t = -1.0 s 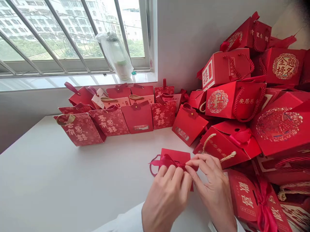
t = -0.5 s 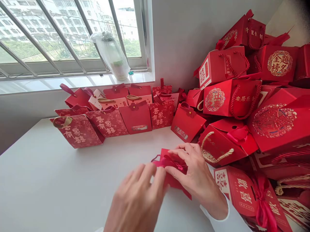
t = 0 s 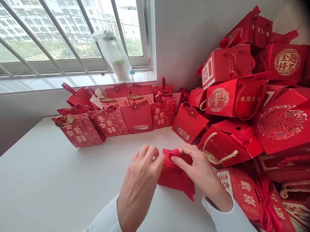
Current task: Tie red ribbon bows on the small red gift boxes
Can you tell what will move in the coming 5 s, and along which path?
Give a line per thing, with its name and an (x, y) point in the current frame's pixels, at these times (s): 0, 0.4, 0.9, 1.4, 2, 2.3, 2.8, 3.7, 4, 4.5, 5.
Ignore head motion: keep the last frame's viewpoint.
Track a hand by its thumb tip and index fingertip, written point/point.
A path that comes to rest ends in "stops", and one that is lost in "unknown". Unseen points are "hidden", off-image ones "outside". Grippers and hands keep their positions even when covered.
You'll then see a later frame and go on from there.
small red gift box with gold emblem and ribbon bow: (174, 170) (172, 171) (180, 174) (179, 171) stops
left hand: (153, 166)/(161, 171) (177, 195)/(179, 210) (178, 171)/(183, 173) (179, 169)/(179, 173) (176, 160)/(177, 164) (178, 167)/(177, 167) (175, 163)/(174, 165) (158, 161)/(172, 159) (157, 161)/(170, 157) (154, 162)/(168, 161) (160, 158)/(164, 164)
right hand: (173, 155)/(175, 161) (170, 154)/(176, 161) (187, 189)/(187, 178) (191, 192)/(185, 195) (195, 165)/(193, 153) (186, 158)/(184, 161) (196, 157)/(195, 152) (187, 177)/(189, 186) (190, 178)/(191, 189) (190, 182)/(191, 191) (188, 173)/(185, 169)

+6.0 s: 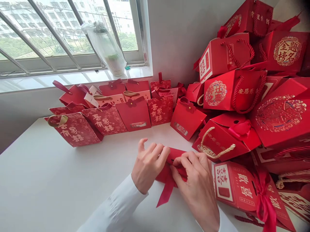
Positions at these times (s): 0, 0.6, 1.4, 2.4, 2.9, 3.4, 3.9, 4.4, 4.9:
left hand: (158, 150)/(163, 158) (162, 155)/(163, 150) (159, 156)/(166, 155) (174, 147)/(184, 149) (172, 143)/(177, 144) (168, 145)/(176, 142) (172, 143)/(174, 148) (179, 140)/(176, 137) (182, 145)/(177, 136)
right hand: (175, 165)/(174, 168) (192, 163)/(187, 151) (193, 152)/(189, 147) (191, 175)/(185, 177) (197, 176)/(191, 181) (198, 184)/(194, 188) (178, 153)/(178, 153) (185, 154)/(182, 156) (181, 160)/(181, 165)

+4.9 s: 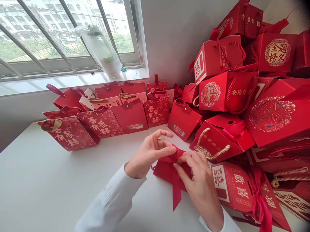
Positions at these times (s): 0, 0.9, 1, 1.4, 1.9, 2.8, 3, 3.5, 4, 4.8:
left hand: (178, 148)/(172, 138) (164, 153)/(177, 146) (164, 153)/(178, 144) (174, 154)/(177, 141) (168, 146)/(181, 138) (165, 150)/(172, 150) (166, 148)/(171, 148) (176, 147)/(171, 150) (166, 149)/(171, 148) (159, 155)/(164, 157)
right hand: (177, 163)/(178, 167) (179, 164)/(178, 162) (178, 165)/(177, 164) (178, 164)/(177, 165) (177, 166)/(178, 171) (177, 166)/(179, 169) (177, 169)/(179, 173) (183, 160)/(181, 158) (178, 159)/(179, 164) (180, 157)/(183, 162)

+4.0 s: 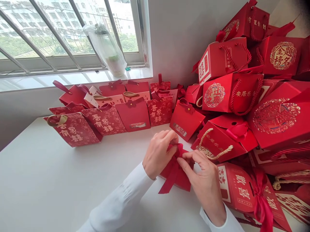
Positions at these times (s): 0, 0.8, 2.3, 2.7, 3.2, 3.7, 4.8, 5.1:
small red gift box with gold emblem and ribbon bow: (175, 169) (175, 167) (177, 166) (176, 166) (173, 167) (173, 166) (165, 200) (158, 201)
left hand: (169, 147)/(174, 146) (162, 153)/(167, 155) (157, 159)/(165, 161) (159, 154)/(167, 151) (157, 148)/(166, 148) (151, 169)/(167, 145) (135, 154)/(136, 138) (145, 158)/(145, 118)
right hand: (181, 157)/(181, 162) (182, 156)/(185, 161) (185, 154)/(192, 148) (196, 153)/(197, 141) (197, 152)/(195, 144) (197, 171)/(195, 156) (207, 183)/(202, 141) (169, 153)/(170, 111)

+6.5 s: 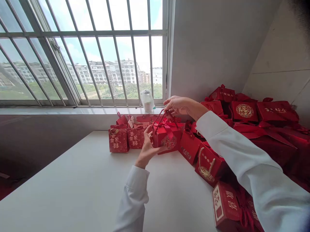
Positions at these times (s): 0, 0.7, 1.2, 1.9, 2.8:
small red gift box with gold emblem and ribbon bow: (167, 137) (168, 140) (167, 145) (164, 158) (168, 159)
left hand: (168, 147)/(151, 124) (169, 150)/(155, 126) (166, 154)/(156, 130) (164, 143)/(162, 139) (170, 167)/(171, 140)
right hand: (163, 111)/(162, 107) (165, 111)/(167, 106) (164, 108)/(165, 110) (169, 135)/(171, 132) (182, 177)/(174, 164)

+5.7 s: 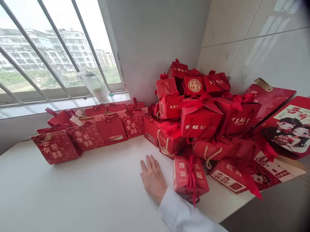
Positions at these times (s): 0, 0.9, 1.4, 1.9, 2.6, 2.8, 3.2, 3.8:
small red gift box with 歡喜 lettering and ribbon bow: (190, 176) (187, 176) (126, 148) (126, 155) stops
right hand: (142, 173)/(142, 161) (136, 180)/(131, 162) (151, 161)/(149, 155) (137, 149)/(143, 140) (131, 144)/(133, 149) (133, 139)/(135, 144) (135, 136)/(138, 133) (131, 143)/(131, 143)

